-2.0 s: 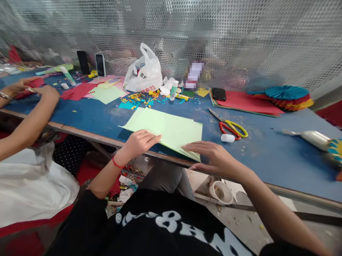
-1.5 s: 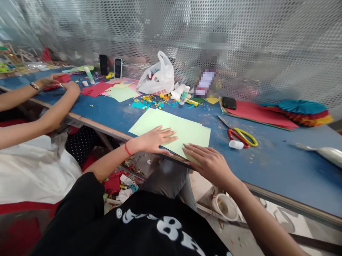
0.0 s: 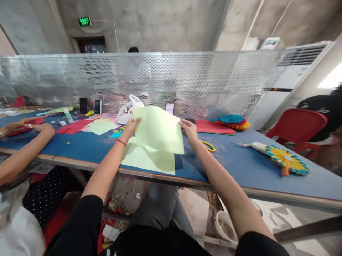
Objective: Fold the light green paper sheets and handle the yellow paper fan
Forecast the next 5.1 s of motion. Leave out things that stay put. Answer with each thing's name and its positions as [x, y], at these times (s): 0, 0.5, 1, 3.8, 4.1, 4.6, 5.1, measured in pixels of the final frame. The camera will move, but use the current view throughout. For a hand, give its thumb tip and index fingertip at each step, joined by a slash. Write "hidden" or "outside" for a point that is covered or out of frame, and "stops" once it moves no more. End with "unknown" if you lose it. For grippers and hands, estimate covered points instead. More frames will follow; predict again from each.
light green paper sheets: [159, 129] [163, 123] [161, 123] [165, 123] [158, 125] [154, 128] [160, 126]
left hand: [144, 114]/[144, 116] [146, 120]/[147, 116] [156, 124]/[156, 121] [150, 126]/[152, 124] [147, 122]/[156, 125] [153, 124]/[151, 123] [154, 124]/[154, 122]
right hand: [178, 120]/[180, 121] [180, 123]/[184, 123] [159, 143]/[152, 135] [180, 123]/[177, 127] [170, 131]/[165, 123] [156, 148]/[153, 133] [161, 134]/[166, 123]

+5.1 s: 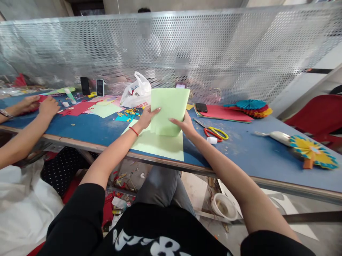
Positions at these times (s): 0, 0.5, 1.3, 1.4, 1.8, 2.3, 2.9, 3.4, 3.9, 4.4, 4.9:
light green paper sheets: [168, 111] [172, 112] [173, 111] [173, 111] [173, 112] [174, 111] [174, 111] [170, 110] [168, 111] [167, 111] [163, 104]
left hand: [162, 108]/[162, 106] [168, 111]/[164, 101] [166, 111]/[167, 107] [166, 112]/[168, 108] [171, 116]/[171, 110] [171, 116]/[172, 111] [172, 116]/[172, 108] unknown
right hand: [169, 119]/[174, 108] [171, 119]/[176, 114] [174, 116]/[177, 114] [174, 116]/[178, 114] [174, 117]/[180, 113] [174, 117]/[179, 113] [174, 117]/[177, 113] [182, 109]/[184, 113] [183, 109]/[184, 117] [180, 109]/[184, 118] [180, 111]/[181, 122]

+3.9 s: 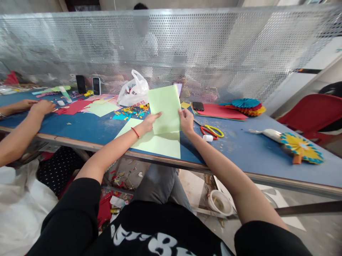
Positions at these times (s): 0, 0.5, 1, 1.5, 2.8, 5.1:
light green paper sheets: [165, 110] [165, 110] [160, 104] [159, 103] [167, 111] [173, 124]
left hand: [164, 112]/[163, 112] [163, 112]/[162, 111] [158, 106]/[155, 103] [157, 106]/[152, 103] [164, 110]/[164, 110] [167, 116]/[169, 118]
right hand: [179, 108]/[181, 116] [177, 108]/[181, 117] [177, 110]/[178, 120] [176, 110]/[180, 122] [172, 114]/[176, 118] [189, 103]/[190, 112]

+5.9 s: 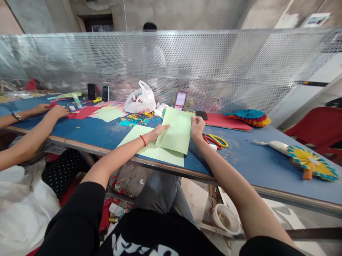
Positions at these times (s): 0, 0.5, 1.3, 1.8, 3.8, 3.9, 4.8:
light green paper sheets: [175, 130] [178, 130] [178, 132] [174, 139] [177, 138] [177, 138] [174, 154]
left hand: [170, 123]/[171, 123] [172, 126]/[173, 130] [173, 126]/[173, 130] [171, 123]/[171, 126] [164, 118]/[160, 121] unknown
right hand: [192, 111]/[193, 120] [192, 117]/[193, 121] [196, 114]/[196, 119] [186, 117]/[188, 120] [185, 116]/[189, 120] [184, 116]/[187, 121] [169, 126]/[172, 129]

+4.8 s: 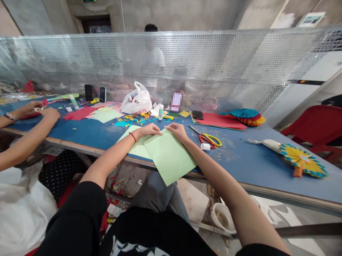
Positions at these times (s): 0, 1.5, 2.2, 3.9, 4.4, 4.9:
light green paper sheets: [169, 155] [153, 150] [147, 142] [148, 143] [157, 128] [154, 140]
left hand: [163, 134]/[156, 135] [164, 127]/[162, 125] [148, 117]/[146, 114] [152, 116]/[147, 122] unknown
right hand: [163, 127]/[167, 130] [162, 138]/[166, 138] [162, 144]/[165, 145] [163, 138]/[160, 131] [167, 122]/[173, 130] [162, 135]/[170, 138]

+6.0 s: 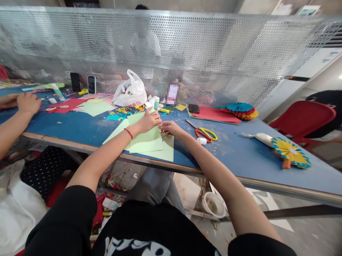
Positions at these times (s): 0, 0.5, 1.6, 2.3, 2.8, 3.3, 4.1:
light green paper sheets: [146, 139] [140, 126] [154, 139] [148, 147] [142, 133] [146, 128] [155, 111]
left hand: [160, 122]/[159, 126] [148, 106]/[145, 110] unknown
right hand: [155, 129]/[161, 129] [159, 138]/[162, 138] [159, 127]/[165, 128] [156, 131]/[160, 132] [160, 136]/[162, 138] [164, 115]/[166, 123] [163, 120]/[168, 122]

